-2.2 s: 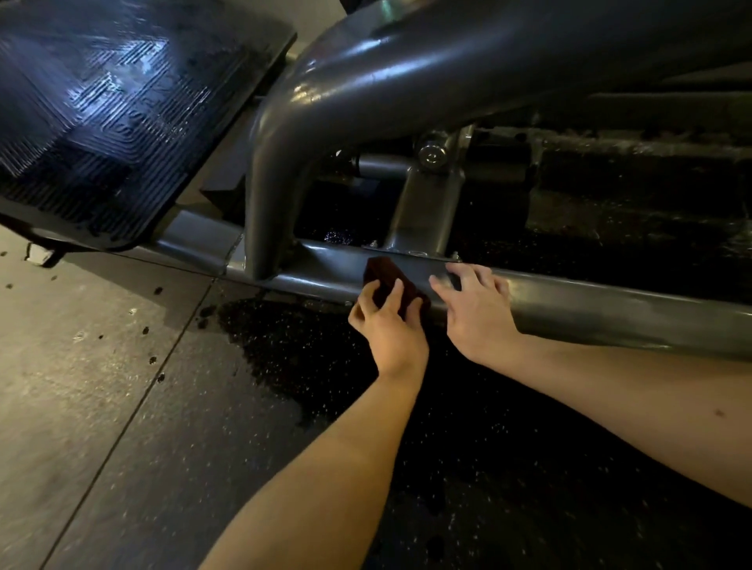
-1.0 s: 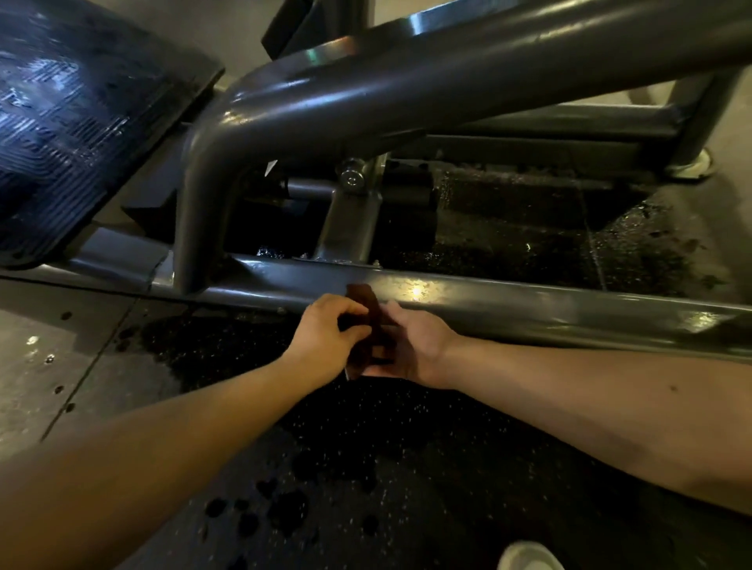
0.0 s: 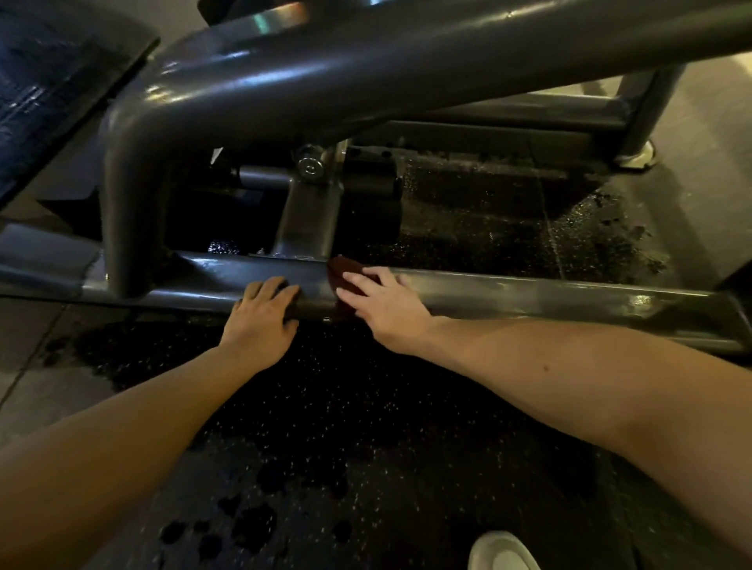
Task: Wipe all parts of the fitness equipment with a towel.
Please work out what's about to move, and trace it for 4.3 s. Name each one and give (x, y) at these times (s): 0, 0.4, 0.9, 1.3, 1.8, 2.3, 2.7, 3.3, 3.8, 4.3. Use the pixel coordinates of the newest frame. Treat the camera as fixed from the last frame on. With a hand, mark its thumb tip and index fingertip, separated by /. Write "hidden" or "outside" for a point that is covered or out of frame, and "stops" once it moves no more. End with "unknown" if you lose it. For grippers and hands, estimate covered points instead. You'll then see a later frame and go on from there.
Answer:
dark red towel: (345, 282) (425, 279) (294, 275) (311, 202) (316, 203) (265, 254) (311, 297) (230, 299) (353, 334) (304, 347)
left hand: (295, 324)/(293, 288) (280, 320)/(282, 286) (245, 319)/(235, 278) (237, 321)/(234, 275) (235, 323)/(234, 276) (235, 323)/(235, 277) (228, 331)/(228, 277) (205, 348)/(193, 300) (253, 350)/(244, 308) (274, 361)/(288, 340)
right hand: (359, 312)/(341, 288) (422, 294)/(415, 274) (307, 290)/(289, 276) (315, 225)/(301, 202) (313, 223)/(303, 208) (267, 255)/(258, 250) (327, 323)/(315, 314) (260, 325)/(257, 326) (366, 363)/(360, 355) (300, 319)/(297, 330)

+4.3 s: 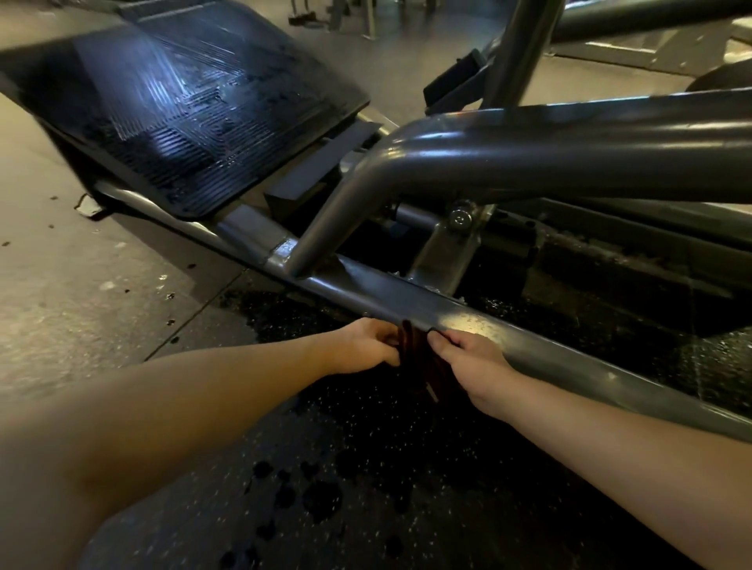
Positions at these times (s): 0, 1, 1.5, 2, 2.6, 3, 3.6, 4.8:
dark red towel: (423, 358) (420, 376) (415, 368) (415, 368) (352, 336) (422, 128) hidden (337, 99)
left hand: (396, 360)/(410, 348) (395, 339)/(401, 341) (404, 321)/(411, 320) (409, 358)/(390, 326) (342, 300)/(339, 292) (368, 128)/(367, 115) (374, 157)/(358, 152) (332, 89)/(329, 72)
right hand: (428, 333)/(421, 342) (427, 335)/(410, 353) (415, 380)/(414, 366) (414, 357)/(424, 330) (357, 320)/(372, 316) (416, 69)/(411, 85) (375, 134)/(375, 130) (379, 42)/(366, 60)

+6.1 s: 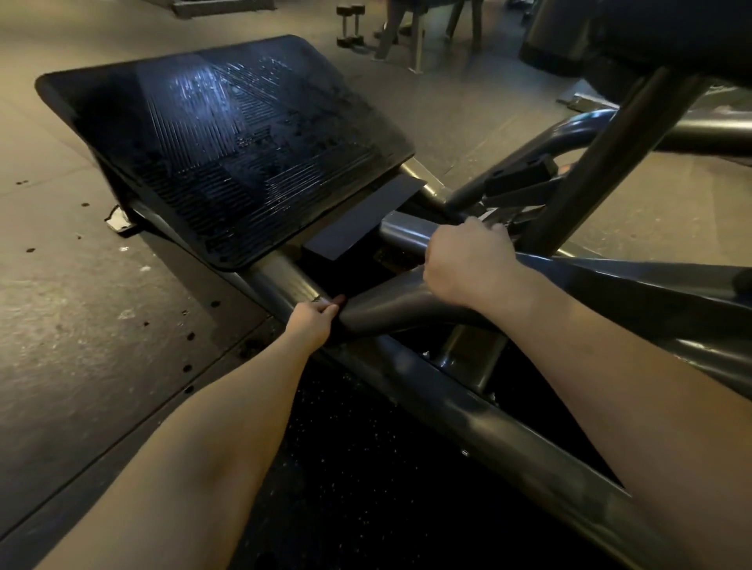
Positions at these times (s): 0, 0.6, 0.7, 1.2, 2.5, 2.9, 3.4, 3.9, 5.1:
dark red towel: (334, 310) (370, 306) (345, 317) (261, 374) (279, 258) (322, 279) (318, 292) (293, 288) (307, 289)
left hand: (337, 305)/(336, 307) (369, 315)/(376, 291) (344, 315)/(353, 297) (255, 351)/(272, 335) (244, 259)/(255, 238) (246, 264)/(273, 236) (246, 267)/(270, 257) (245, 267)/(270, 260) (243, 257)/(271, 243)
right hand: (429, 261)/(437, 245) (416, 281)/(399, 273) (399, 307)/(374, 296) (272, 339)/(258, 344) (266, 267)/(276, 259) (317, 285)/(328, 280) (304, 307)/(330, 291) (284, 304)/(301, 289) (297, 291)/(313, 284)

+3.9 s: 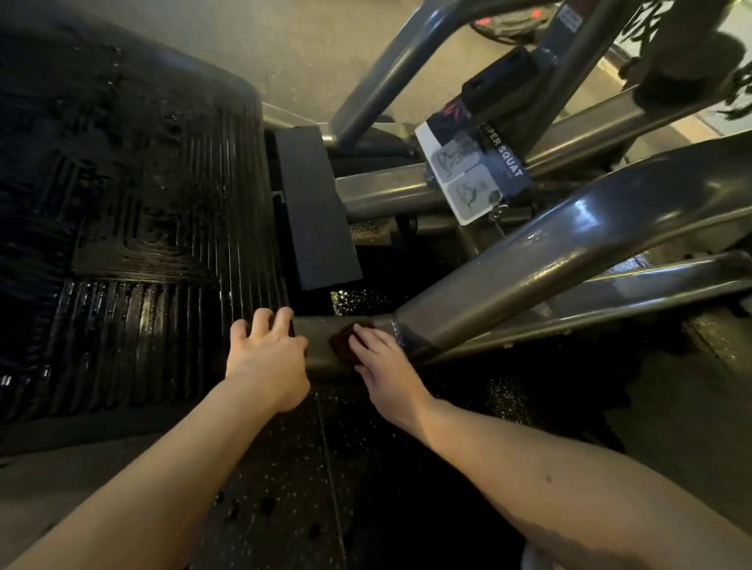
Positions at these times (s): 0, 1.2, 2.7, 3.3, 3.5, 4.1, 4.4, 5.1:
dark red towel: (350, 342) (367, 329) (410, 196) (379, 171) (363, 177) (396, 191) (312, 208) outside
left hand: (308, 372)/(311, 338) (293, 364)/(298, 318) (420, 205)/(416, 188) (342, 225)/(332, 200) (334, 237)/(327, 203) (321, 211)/(318, 201) (311, 152)/(302, 166) outside
right hand: (364, 365)/(356, 335) (363, 341)/(361, 319) (440, 173)/(410, 190) (372, 190)/(377, 169) (373, 193)/(368, 172) (390, 197)/(384, 200) (340, 185)/(312, 189) outside

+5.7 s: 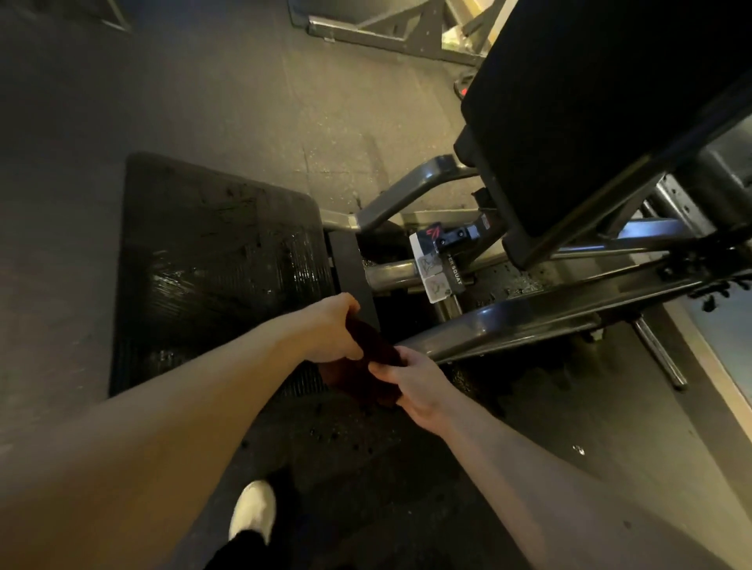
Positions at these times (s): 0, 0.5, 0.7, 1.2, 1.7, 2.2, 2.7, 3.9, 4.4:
dark red towel: (364, 362) (400, 342) (464, 313) outside hidden outside outside outside outside
left hand: (361, 349)/(360, 302) (388, 316)/(411, 255) (462, 254)/(490, 183) outside unknown
right hand: (373, 368)/(369, 354) (418, 341)/(412, 308) (495, 317)/(471, 281) unknown

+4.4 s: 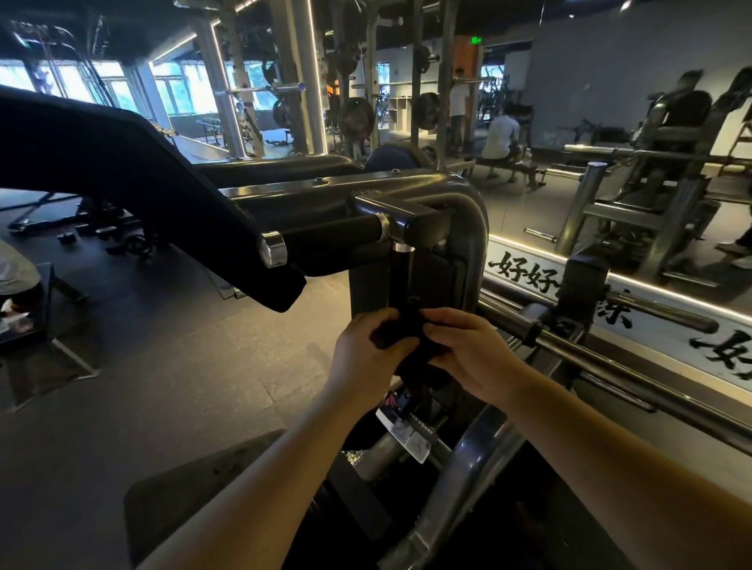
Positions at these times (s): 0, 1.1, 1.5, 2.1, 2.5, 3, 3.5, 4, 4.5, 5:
dark red towel: (411, 341) (375, 301) (387, 363) (412, 362) (419, 284) (424, 318) (410, 371) (395, 257) (334, 237) (361, 228)
left hand: (413, 336)/(408, 313) (374, 300)/(367, 281) (384, 371)/(389, 354) (379, 346)/(386, 333) (384, 310)/(386, 299) (389, 311)/(390, 305) (391, 311)/(388, 319) (312, 289)/(290, 274) (261, 262)/(262, 243) (263, 259)/(258, 236)
right hand: (428, 329)/(414, 315) (421, 336)/(403, 314) (414, 340)/(394, 319) (419, 353)/(421, 337) (418, 284)/(420, 263) (423, 311)/(416, 295) (411, 364)/(406, 354) (399, 250)/(394, 237) (332, 244)/(336, 226) (353, 233)/(355, 214)

